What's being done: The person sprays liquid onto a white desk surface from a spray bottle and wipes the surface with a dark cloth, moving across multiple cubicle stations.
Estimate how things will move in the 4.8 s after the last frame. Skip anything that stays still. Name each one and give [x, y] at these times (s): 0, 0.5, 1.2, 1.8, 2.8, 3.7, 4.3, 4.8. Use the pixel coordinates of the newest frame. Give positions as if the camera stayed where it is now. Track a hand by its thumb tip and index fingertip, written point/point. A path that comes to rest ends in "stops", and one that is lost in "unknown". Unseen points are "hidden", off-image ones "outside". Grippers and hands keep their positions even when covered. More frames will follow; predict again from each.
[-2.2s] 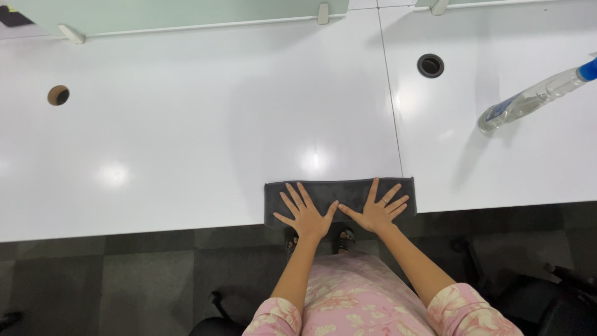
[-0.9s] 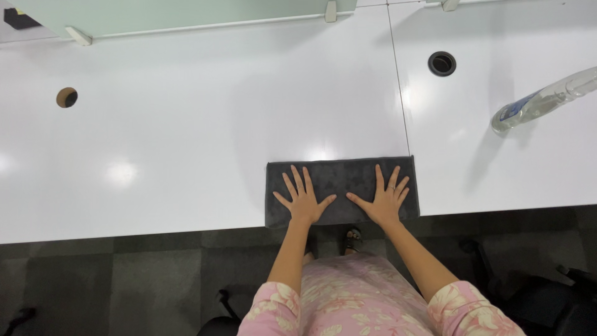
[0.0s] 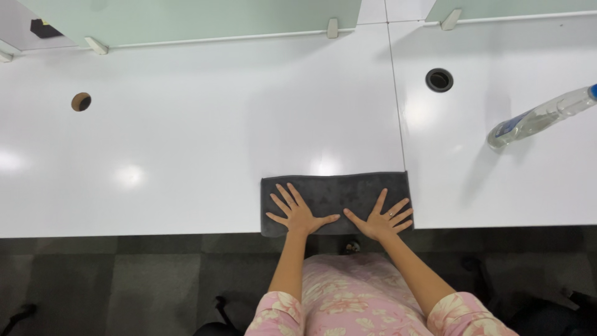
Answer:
dark grey cloth: [337, 203] [334, 186] [337, 154] [346, 90] [359, 35] [371, 70] [351, 89] [351, 89]
clear spray bottle with blue nozzle: [541, 118] [541, 118] [541, 118] [541, 118] [541, 118] [541, 118] [573, 100] [557, 112]
left hand: [339, 218]/[286, 186] [334, 196]/[281, 165] [337, 147]/[289, 115] [346, 86]/[295, 57] [349, 35]/[296, 10] [382, 90]/[367, 70] [430, 67]/[404, 68] [388, 110]/[365, 102]
right hand: [344, 212]/[386, 191] [337, 198]/[380, 171] [340, 149]/[385, 129] [347, 90]/[393, 70] [358, 46]/[393, 16] [538, 119]/[573, 127] outside outside

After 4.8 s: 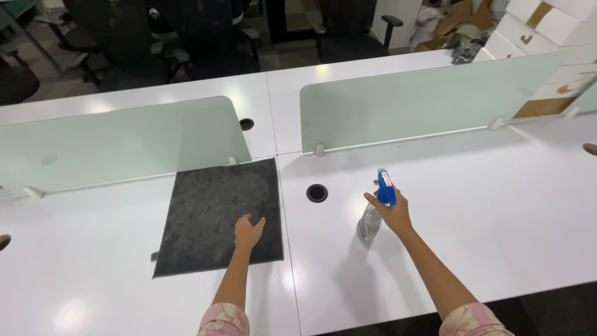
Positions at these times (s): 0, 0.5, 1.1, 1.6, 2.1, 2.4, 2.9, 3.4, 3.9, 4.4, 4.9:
clear spray bottle with blue nozzle: [374, 212] [365, 228] [350, 229] [337, 217] [337, 218] [354, 253] [358, 294] [378, 334] [392, 317] [376, 248] [381, 270]
left hand: [263, 220]/[249, 216] [267, 237]/[251, 223] [273, 241]/[241, 222] [271, 242]/[241, 222] [269, 242]/[240, 222] [270, 240]/[239, 219] [273, 243]/[245, 224] [265, 242]/[248, 229] [263, 242]/[245, 229] [262, 239]/[245, 228] [261, 246]/[244, 236]
right hand: [366, 197]/[375, 185] [350, 209]/[364, 202] [327, 208]/[333, 197] [306, 192]/[307, 187] [308, 192]/[311, 193] [315, 231]/[315, 228] [324, 271]/[328, 273] [339, 307]/[343, 306] [353, 289]/[351, 280] [343, 225]/[343, 221] [343, 253]/[349, 255]

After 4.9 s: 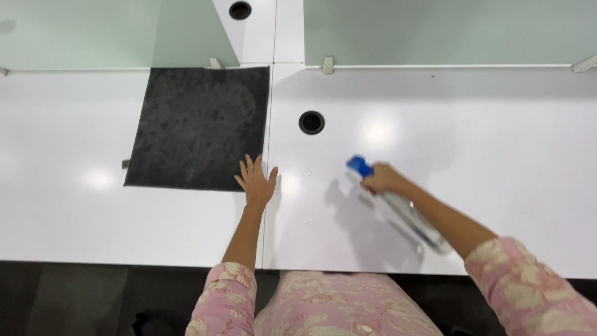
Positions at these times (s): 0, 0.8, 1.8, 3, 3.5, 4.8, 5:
dark grey cloth: [201, 127] [201, 127] [201, 127] [170, 126] [176, 85] [223, 26] [226, 30]
clear spray bottle with blue nozzle: [401, 205] [478, 164] [495, 164] stops
left hand: [276, 169]/[258, 157] [296, 138]/[277, 125] [312, 134]/[291, 120] [232, 145]/[236, 121] [239, 79]/[238, 61] [278, 59]/[275, 45] [279, 58]/[274, 42]
right hand: [364, 185]/[370, 188] [474, 140]/[477, 127] [519, 150]/[574, 147] [339, 144]/[342, 144] [362, 77]/[356, 70] [366, 63]/[371, 55] [366, 63]/[371, 55]

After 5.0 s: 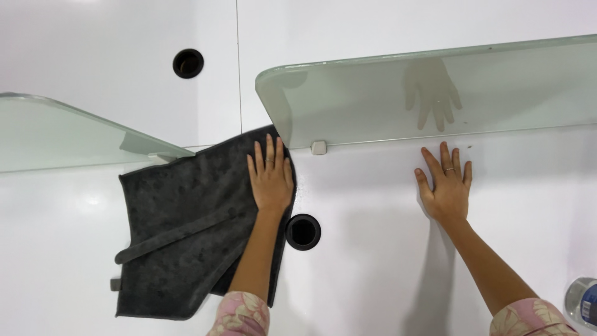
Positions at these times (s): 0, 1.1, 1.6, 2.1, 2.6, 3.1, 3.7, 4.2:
dark grey cloth: [205, 229] [210, 231] [253, 222] [271, 224] [264, 221] [233, 213] [247, 210] [265, 213]
left hand: [289, 162]/[280, 139] [285, 183]/[284, 159] [355, 197]/[362, 173] [364, 158]/[353, 142] [347, 192]/[344, 168] [283, 178]/[277, 154] [312, 182]/[291, 165] [352, 173]/[341, 148]
right hand: [416, 171]/[423, 151] [416, 170]/[423, 150] [414, 172]/[421, 152] [411, 174]/[417, 155] [411, 172]/[419, 151] [409, 171]/[417, 150] [407, 170]/[415, 149] [403, 173]/[411, 152]

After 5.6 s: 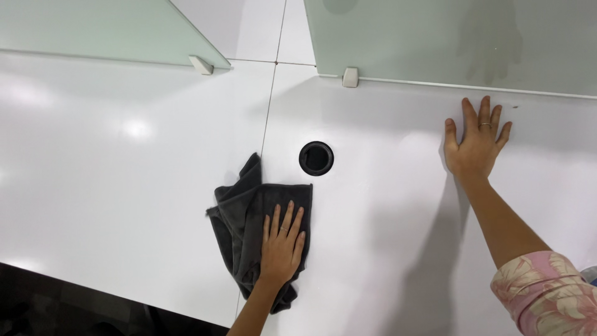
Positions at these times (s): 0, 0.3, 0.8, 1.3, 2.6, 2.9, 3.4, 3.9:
dark grey cloth: [259, 235] [282, 232] [306, 189] [309, 171] [221, 215] [231, 198] [234, 192] [254, 235]
left hand: [302, 231]/[300, 206] [350, 224]/[346, 197] [391, 137]/[385, 109] [395, 113]/[387, 87] [265, 209]/[259, 183] [287, 168]/[281, 142] [290, 158]/[286, 136] [323, 251]/[315, 226]
right hand: [448, 122]/[465, 102] [449, 123]/[464, 102] [450, 122]/[466, 100] [453, 121]/[469, 100] [443, 208]/[448, 190] [439, 205]/[443, 188] [438, 206]/[443, 190] [440, 214]/[445, 197]

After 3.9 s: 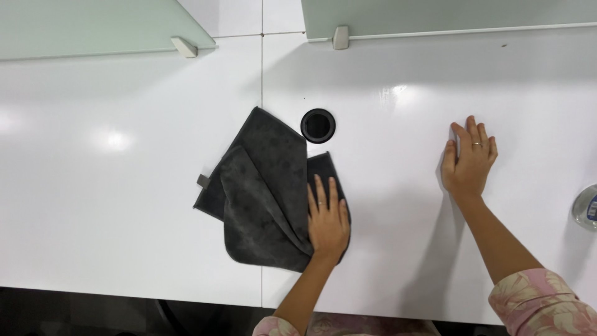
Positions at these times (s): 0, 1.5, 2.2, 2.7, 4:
dark grey cloth: [272, 196] [296, 150] [296, 157] [254, 165] [235, 211]
left hand: [343, 201]/[331, 178] [373, 74]/[364, 48] [372, 153]/[370, 128] [300, 168]/[296, 144] [277, 222]/[271, 199]
right hand: [452, 144]/[454, 127] [445, 149]/[445, 133] [448, 142]/[449, 125] [448, 136]/[450, 119] [443, 157]/[447, 140]

